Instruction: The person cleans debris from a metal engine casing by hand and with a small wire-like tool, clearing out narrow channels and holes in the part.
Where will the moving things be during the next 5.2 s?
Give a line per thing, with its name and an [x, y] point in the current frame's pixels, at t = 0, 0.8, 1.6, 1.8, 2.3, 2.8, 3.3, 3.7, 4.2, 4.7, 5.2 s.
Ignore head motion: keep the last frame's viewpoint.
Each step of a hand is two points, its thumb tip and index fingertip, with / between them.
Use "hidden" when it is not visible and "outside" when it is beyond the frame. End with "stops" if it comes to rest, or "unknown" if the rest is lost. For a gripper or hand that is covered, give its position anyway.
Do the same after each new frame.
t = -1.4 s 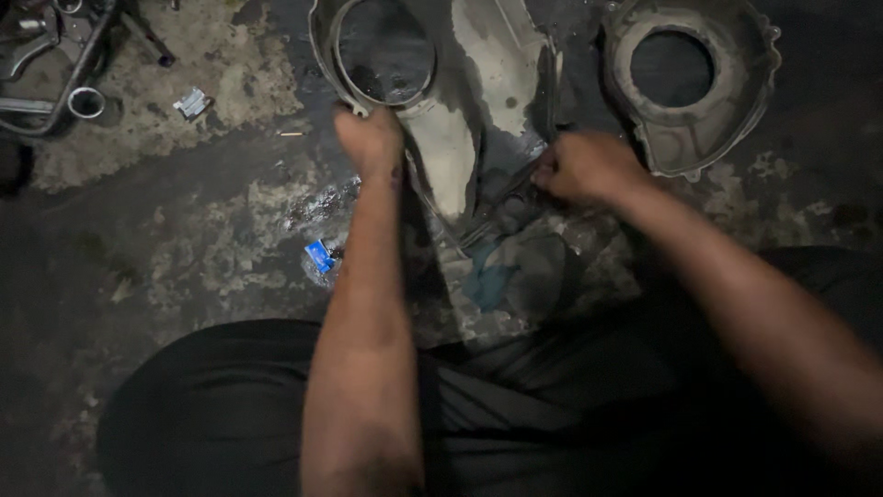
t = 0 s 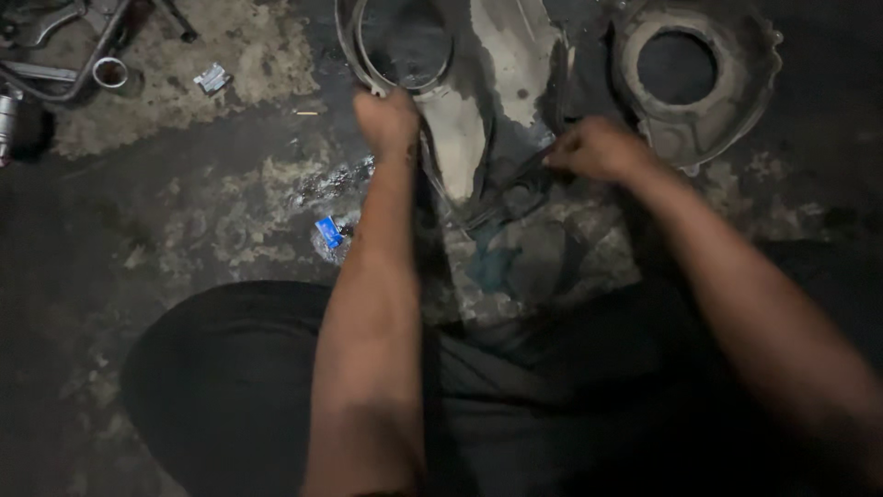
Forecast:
thin wire-like tool: hidden hidden hidden hidden hidden hidden hidden [539, 172] [571, 162] [571, 157] [580, 150]
left hand: [402, 84]/[381, 82] [410, 90]/[391, 92] [407, 92]/[384, 95] [413, 91]/[390, 96] [409, 93]/[386, 98] [407, 95]/[385, 97] [409, 94]/[386, 99] [406, 94]/[384, 97] [413, 91]/[386, 94] [412, 92]/[385, 94] [414, 89]/[379, 91]
right hand: [556, 160]/[563, 155] [556, 162]/[576, 158] [576, 153]/[601, 148] [571, 155]/[599, 148] [572, 155]/[600, 145] [560, 161]/[577, 154] [553, 168]/[563, 162] [552, 169]/[559, 182] [585, 159]/[587, 146] [593, 159]/[591, 142] [587, 157]/[603, 143]

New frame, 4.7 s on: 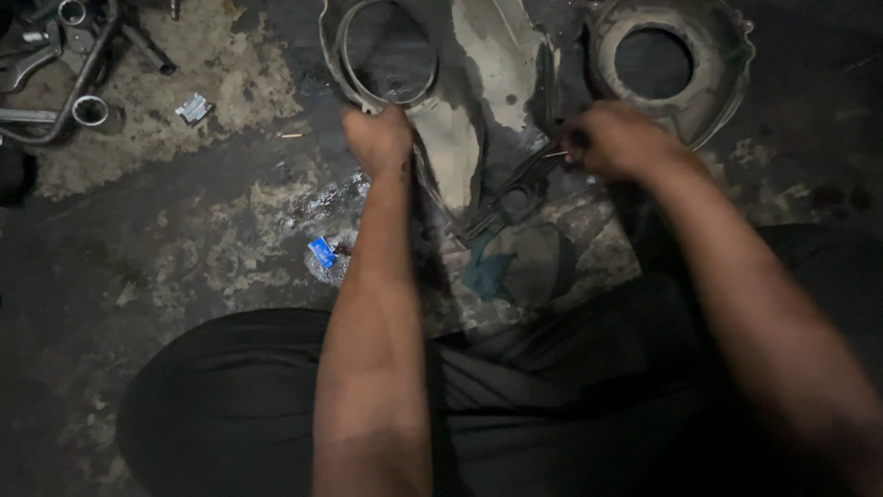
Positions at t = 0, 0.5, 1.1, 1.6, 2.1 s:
thin wire-like tool: [556, 155] [565, 147] [562, 155] [573, 143] [563, 120]
right hand: [578, 156]/[575, 138] [572, 154]/[587, 138] [576, 151]/[591, 133] [588, 140]/[599, 117] [573, 121]/[586, 100]

